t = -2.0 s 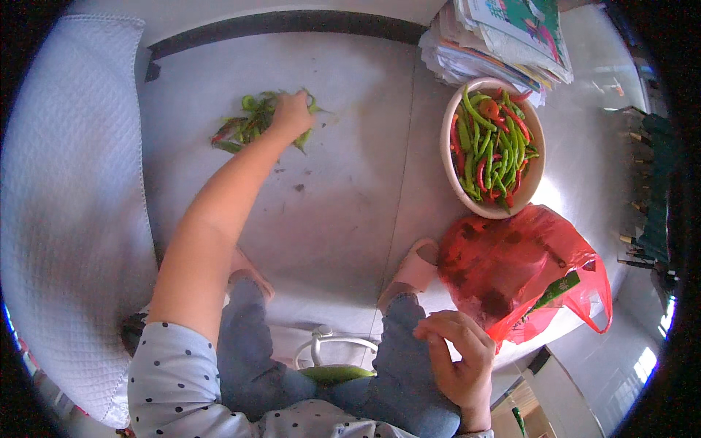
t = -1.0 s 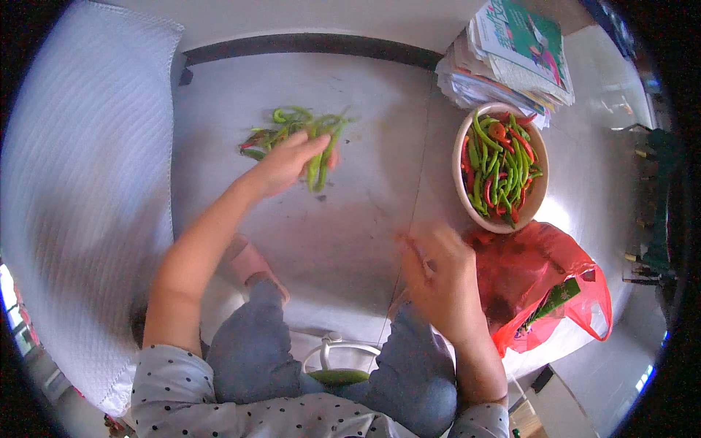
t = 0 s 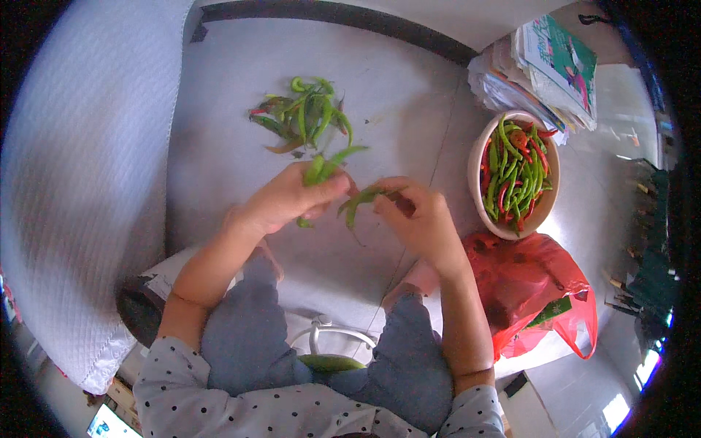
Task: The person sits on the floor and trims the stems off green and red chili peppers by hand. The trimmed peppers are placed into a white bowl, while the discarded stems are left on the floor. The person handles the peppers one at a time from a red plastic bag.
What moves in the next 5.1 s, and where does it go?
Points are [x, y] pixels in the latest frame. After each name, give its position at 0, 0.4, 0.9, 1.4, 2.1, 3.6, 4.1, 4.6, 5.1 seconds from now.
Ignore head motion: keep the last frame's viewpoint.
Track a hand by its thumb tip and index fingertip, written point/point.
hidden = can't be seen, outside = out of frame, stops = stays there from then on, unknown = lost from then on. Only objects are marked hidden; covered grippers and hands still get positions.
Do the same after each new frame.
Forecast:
bunch of green chili peppers: [321, 178] [331, 195] [315, 186] [321, 186] [318, 179] [320, 266] [306, 189] [304, 174] [317, 168]
left hand: [344, 185]/[346, 191] [351, 195]/[358, 199] [334, 174]/[347, 173] [335, 171]/[351, 183] [347, 175]/[355, 179] [319, 304]/[310, 306] [313, 148]/[318, 164] [302, 140]/[314, 147] [321, 137]/[330, 144]
right hand: [382, 200]/[382, 184] [378, 201]/[382, 192] [386, 190]/[381, 180] [374, 206]/[358, 208] [356, 214]/[355, 214] [349, 258]/[345, 260] [396, 192]/[382, 190] [339, 223]/[341, 220] [441, 278]/[428, 257]

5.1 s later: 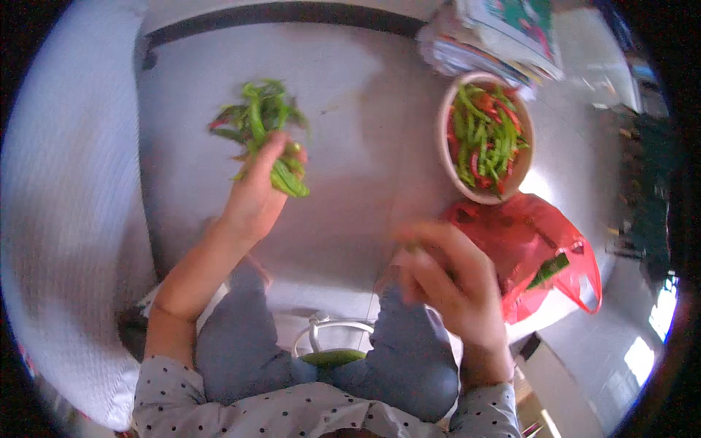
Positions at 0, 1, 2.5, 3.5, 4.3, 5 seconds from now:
bunch of green and yellowish chili peppers: hidden hidden [258, 141] [292, 215] [286, 215] [293, 232]
left hand: [275, 135]/[285, 140] [263, 152]/[263, 146] [255, 145]/[260, 142] [296, 219]/[300, 228] [282, 222]/[293, 230] [303, 192]/[313, 245]
right hand: [417, 260]/[400, 239] [554, 307]/[559, 294] [420, 284]/[411, 268] [324, 235]/[329, 230] [335, 234]/[331, 229] [346, 221]/[330, 225]

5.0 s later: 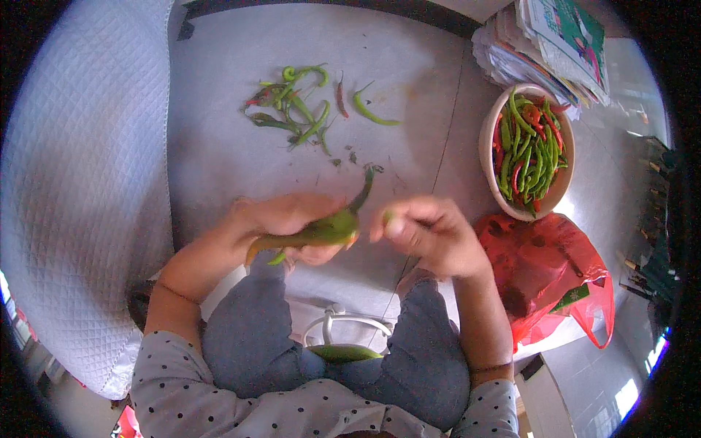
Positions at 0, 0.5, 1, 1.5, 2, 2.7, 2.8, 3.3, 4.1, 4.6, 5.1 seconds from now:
bunch of green and yellowish chili peppers: [326, 229] [331, 211] [334, 216] [494, 367] [535, 388] [555, 337] [554, 327] [552, 337] [558, 356] [515, 177] hidden
left hand: [341, 188]/[346, 244] [335, 163]/[355, 207] [341, 168]/[360, 214] [557, 328]/[512, 366] [553, 388]/[533, 373] [571, 327]/[571, 322] [570, 314]/[571, 305] [573, 315]/[575, 322] [586, 334]/[589, 340] [537, 170]/[531, 161] [373, 129]/[371, 119]
right hand: [387, 226]/[369, 228] [367, 205]/[377, 181] [385, 202]/[382, 185] [554, 345]/[545, 327] [546, 392]/[542, 390] [563, 330]/[569, 320] [555, 345]/[557, 333] [535, 360]/[537, 351] [549, 333]/[555, 323] [524, 356]/[527, 349] [536, 343]/[537, 335]

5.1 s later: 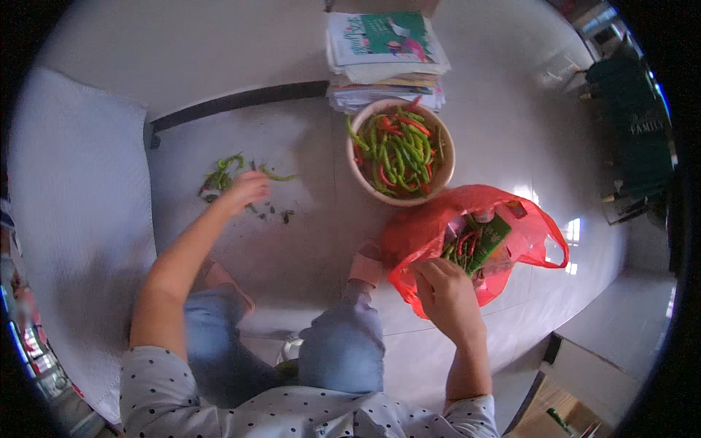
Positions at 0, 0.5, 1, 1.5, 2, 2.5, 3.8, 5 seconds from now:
bunch of long green chili peppers: hidden hidden hidden hidden hidden hidden [218, 196] [228, 206]
left hand: [265, 182]/[267, 177] [210, 223]/[213, 224] [202, 241]/[204, 241] [205, 250]/[206, 249] [206, 255]/[207, 252] [215, 251]/[214, 248] [225, 195]/[226, 201] [233, 206]/[238, 212]
right hand: [422, 275]/[419, 267] [475, 162]/[475, 151] [452, 164]/[456, 163] [443, 163]/[440, 163] [462, 167]/[468, 167] [411, 159]/[407, 155] [256, 290]/[258, 287] [251, 222]/[252, 218]

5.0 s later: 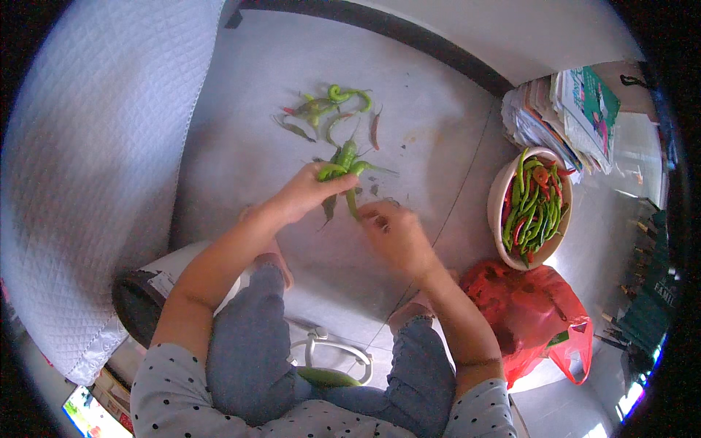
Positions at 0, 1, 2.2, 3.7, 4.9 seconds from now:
bunch of long green chili peppers: [342, 173] [333, 216] [319, 166] [299, 153] [527, 192]
left hand: [354, 180]/[350, 186] [361, 220]/[359, 236] [324, 139]/[340, 132] [311, 144]/[313, 141] [350, 198]/[349, 192]
right hand: [371, 216]/[372, 209] [422, 185]/[404, 190] [386, 220]/[384, 211] [351, 208]/[344, 219] [545, 362]/[559, 353]

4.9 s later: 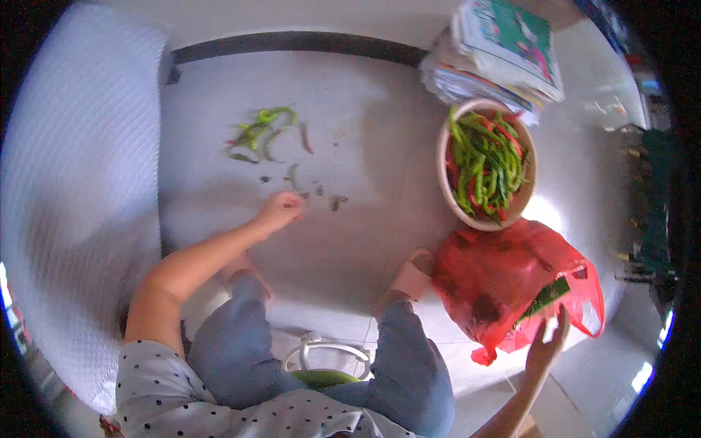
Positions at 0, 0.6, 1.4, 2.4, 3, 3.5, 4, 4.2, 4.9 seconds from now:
bunch of small green chili peppers: hidden hidden hidden [291, 220] [285, 216] [297, 225] [300, 212] [298, 213] [278, 227]
curved green chili pepper: [287, 112] [287, 112] [291, 117] [301, 177] [282, 165] [450, 151] hidden hidden hidden
left hand: [299, 206]/[299, 201] [279, 157]/[274, 152] [290, 122]/[286, 118] [304, 203]/[307, 202] [282, 186]/[286, 191] [304, 220]/[314, 212] [309, 214]/[308, 213] [307, 218]/[304, 211] [284, 211]/[291, 218]
right hand: [547, 320]/[560, 306] [375, 318]/[362, 306] [373, 320]/[362, 308] [317, 206]/[317, 196] [336, 199]/[328, 202] [460, 163]/[455, 160] [335, 209]/[333, 202] [324, 215]/[330, 212] [362, 205]/[352, 211]

